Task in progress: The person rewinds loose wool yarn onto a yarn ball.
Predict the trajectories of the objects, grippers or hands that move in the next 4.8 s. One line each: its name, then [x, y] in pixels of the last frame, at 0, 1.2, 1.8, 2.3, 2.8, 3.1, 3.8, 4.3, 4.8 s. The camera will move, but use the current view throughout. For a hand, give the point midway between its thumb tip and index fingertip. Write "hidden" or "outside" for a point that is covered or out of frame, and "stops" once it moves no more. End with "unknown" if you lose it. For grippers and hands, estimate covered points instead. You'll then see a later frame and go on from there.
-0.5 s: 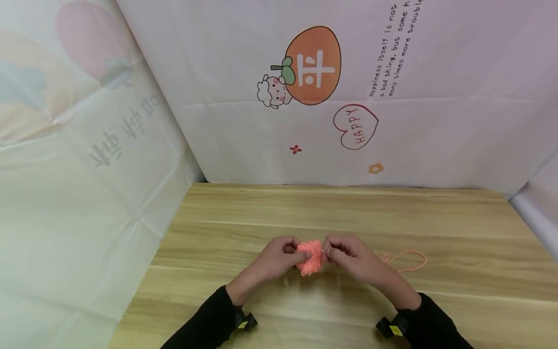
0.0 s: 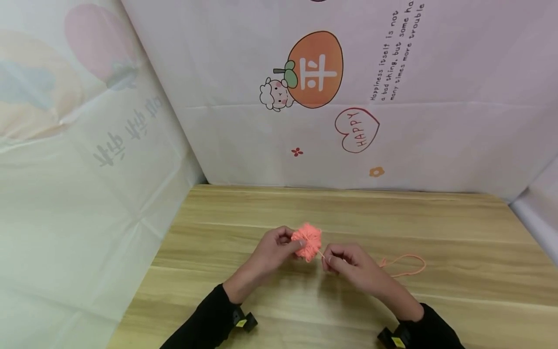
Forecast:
coral pink yarn ball: [307, 242] [326, 277] [319, 283] [311, 269] [310, 248] [316, 246] [326, 286] [321, 288] [316, 274]
left hand: [308, 242] [326, 271] [319, 280] [312, 266] [311, 248] [316, 246] [326, 279] [321, 281] [317, 268]
right hand: [333, 264] [329, 259] [333, 248] [342, 257] [336, 277] [335, 279] [334, 266] [339, 260] [340, 266]

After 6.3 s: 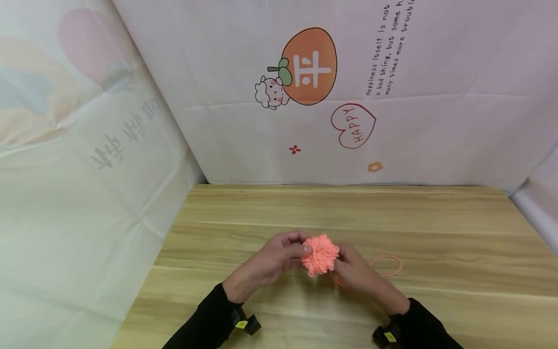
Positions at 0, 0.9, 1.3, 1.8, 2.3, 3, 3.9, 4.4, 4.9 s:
coral pink yarn ball: [320, 255] [313, 275] [310, 269] [308, 249] [311, 236] [324, 265] [318, 277] [310, 256] [309, 240]
left hand: [318, 250] [313, 269] [311, 261] [307, 245] [310, 235] [322, 257] [319, 271] [312, 253] [311, 238]
right hand: [324, 255] [328, 251] [332, 257] [333, 271] [326, 277] [327, 255] [329, 248] [328, 259] [327, 268]

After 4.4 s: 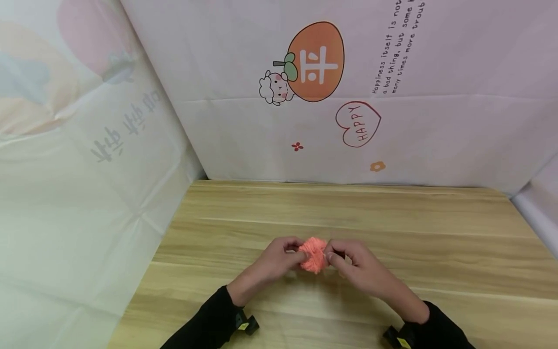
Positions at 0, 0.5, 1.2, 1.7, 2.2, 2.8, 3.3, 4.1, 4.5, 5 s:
coral pink yarn ball: [313, 255] [312, 239] [322, 252] [326, 275] [321, 274] [315, 252] [315, 237] [326, 262] [325, 277] [322, 279]
left hand: [315, 253] [314, 238] [324, 249] [328, 271] [323, 268] [316, 249] [315, 236] [324, 256] [325, 269] [322, 272]
right hand: [332, 259] [331, 268] [332, 258] [338, 251] [341, 247] [342, 254] [334, 266] [330, 253] [335, 247] [338, 243]

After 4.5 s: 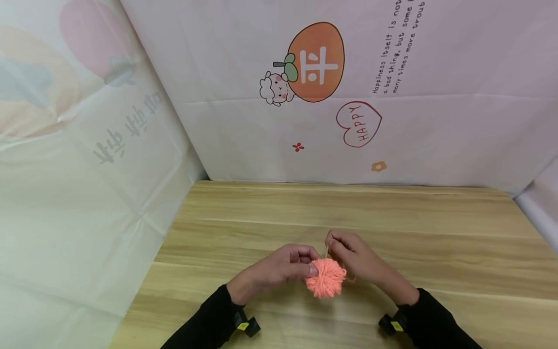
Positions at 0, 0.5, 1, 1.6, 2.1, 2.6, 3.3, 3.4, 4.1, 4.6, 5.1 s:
coral pink yarn ball: [325, 277] [322, 279] [318, 268] [307, 243] [306, 231] [321, 245] [328, 280] [327, 282] [317, 266] [310, 249] [311, 235]
left hand: [325, 270] [322, 272] [317, 262] [307, 240] [305, 229] [320, 241] [325, 268] [325, 270] [317, 258] [309, 241] [308, 229]
right hand: [336, 247] [338, 243] [342, 244] [334, 256] [328, 267] [327, 261] [335, 249] [335, 248] [330, 252] [332, 264] [332, 267]

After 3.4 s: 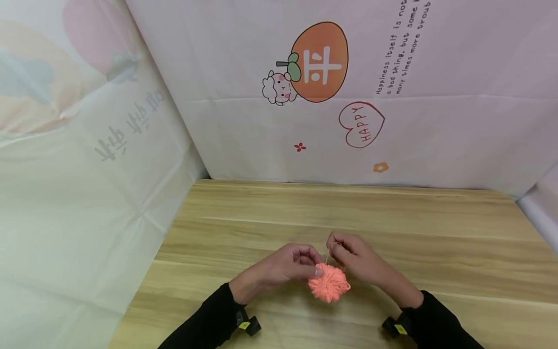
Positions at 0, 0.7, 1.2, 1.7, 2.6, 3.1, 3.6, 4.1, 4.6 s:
coral pink yarn ball: [329, 283] [318, 267] [312, 250] [313, 236] [330, 277] [328, 288] [323, 274] [315, 252] [315, 242]
left hand: [326, 271] [318, 259] [311, 242] [310, 230] [328, 262] [328, 273] [322, 264] [315, 243] [313, 233]
right hand: [337, 249] [331, 253] [333, 265] [334, 268] [329, 259] [329, 252] [328, 259] [335, 260] [336, 262]

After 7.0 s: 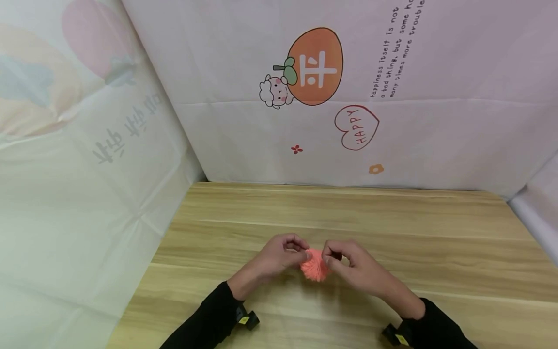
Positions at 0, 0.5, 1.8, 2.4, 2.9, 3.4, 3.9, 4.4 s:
coral pink yarn ball: [315, 265] [314, 249] [322, 265] [321, 273] [319, 269] [316, 261] stops
left hand: [314, 254] [311, 240] [320, 252] [321, 261] [319, 258] [316, 252] [316, 251] [315, 248]
right hand: [332, 264] [334, 266] [329, 258] [328, 249] stops

